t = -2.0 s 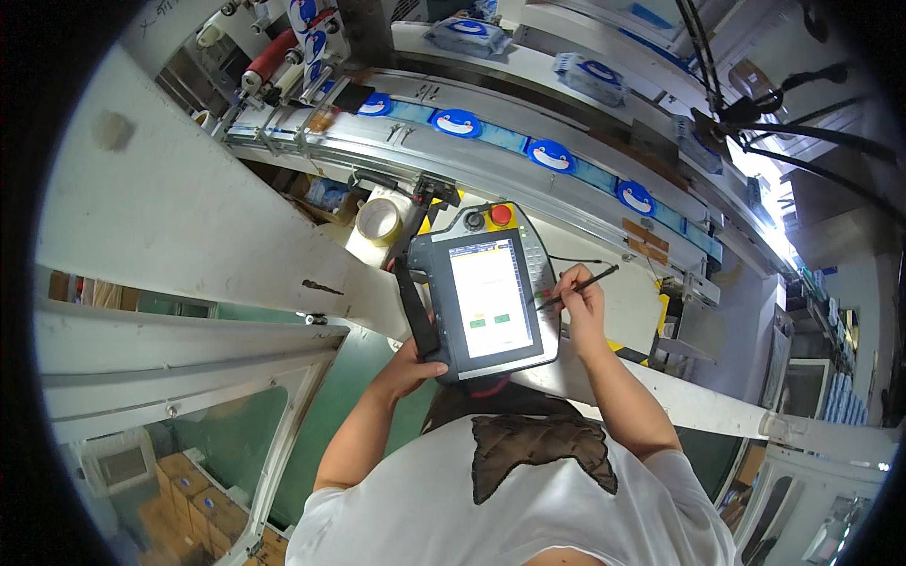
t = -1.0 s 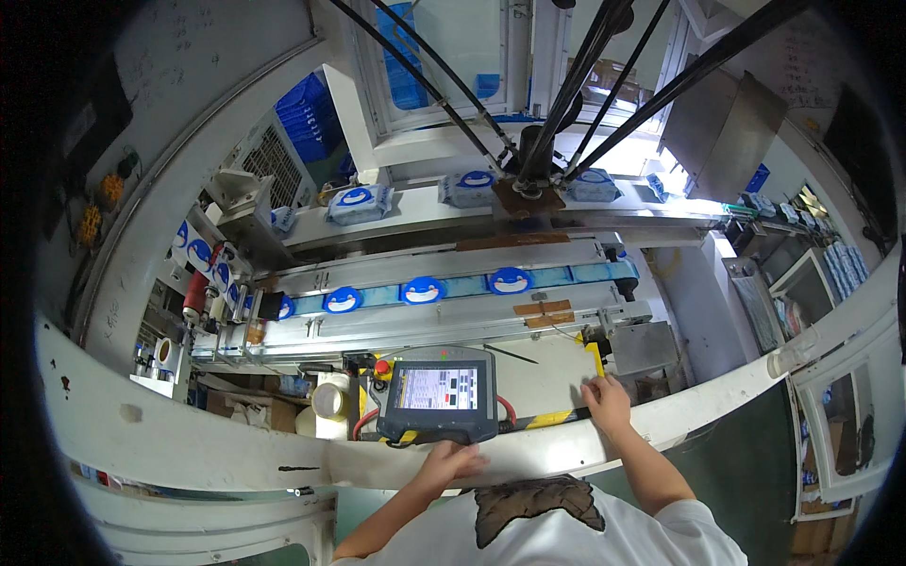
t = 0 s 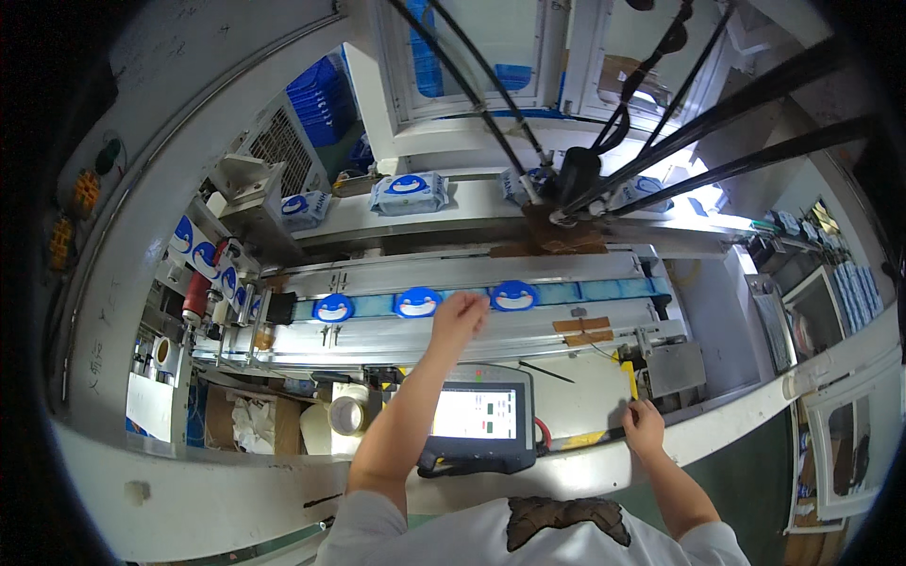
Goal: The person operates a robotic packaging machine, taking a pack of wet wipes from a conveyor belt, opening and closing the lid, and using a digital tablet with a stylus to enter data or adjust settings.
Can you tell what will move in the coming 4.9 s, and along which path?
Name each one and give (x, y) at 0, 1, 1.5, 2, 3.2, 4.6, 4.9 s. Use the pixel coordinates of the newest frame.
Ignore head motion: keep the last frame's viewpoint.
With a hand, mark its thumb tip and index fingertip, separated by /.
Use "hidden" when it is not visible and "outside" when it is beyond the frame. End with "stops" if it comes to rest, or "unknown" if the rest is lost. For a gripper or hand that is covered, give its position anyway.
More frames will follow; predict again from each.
wet wipes pack with blue whale lid: hidden (568, 185) (515, 188) (434, 192) (623, 527) (477, 385) (422, 299)
left hand: (485, 306)/(486, 306) (458, 218)/(458, 224) (482, 201)/(486, 210) (402, 210)/(406, 209) (480, 492)/(498, 452) (470, 425)/(465, 365) (414, 305)/(420, 295)
right hand: (629, 411)/(631, 410) (637, 422)/(638, 420) (638, 432)/(646, 427) (632, 425)/(640, 416) (648, 507)/(669, 489) (522, 422)/(514, 372) (542, 436)/(541, 400)

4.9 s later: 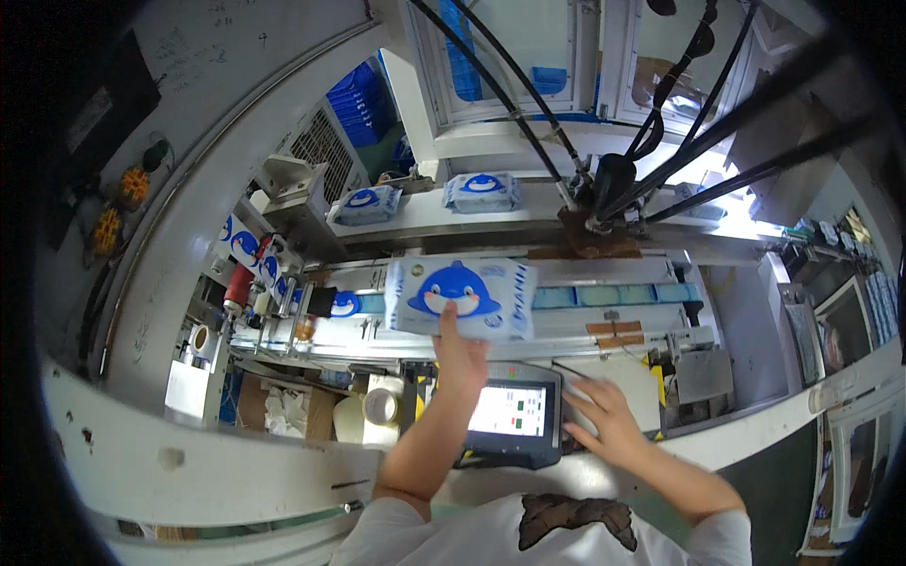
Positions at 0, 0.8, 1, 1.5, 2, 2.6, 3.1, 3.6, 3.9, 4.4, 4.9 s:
wet wipes pack with blue whale lid: (460, 297) (460, 200) (440, 200) (391, 205) (391, 205) hidden hidden hidden hidden hidden hidden
wet wipes pack with blue whale lid: hidden (619, 185) (619, 185) (619, 185) (526, 190) (509, 411) (619, 482) (631, 498) (611, 476) (478, 322) (450, 192)
left hand: (452, 303)/(458, 293) (457, 199)/(443, 219) (461, 197)/(452, 203) (525, 200)/(532, 205) (505, 192)/(507, 193) (412, 416)/(427, 382) (491, 468)/(514, 424) (496, 460)/(528, 422) (474, 449)/(502, 411) (456, 330)/(473, 314) (435, 189)/(449, 192)
right hand: (569, 434)/(570, 399) (599, 452)/(599, 437) (597, 455)/(600, 435) (601, 457)/(603, 437) (599, 456)/(600, 434) (621, 430)/(632, 411) (644, 506)/(650, 500) (717, 412)/(679, 415) (693, 390)/(652, 394) (547, 432)/(536, 397) (603, 458)/(605, 436)

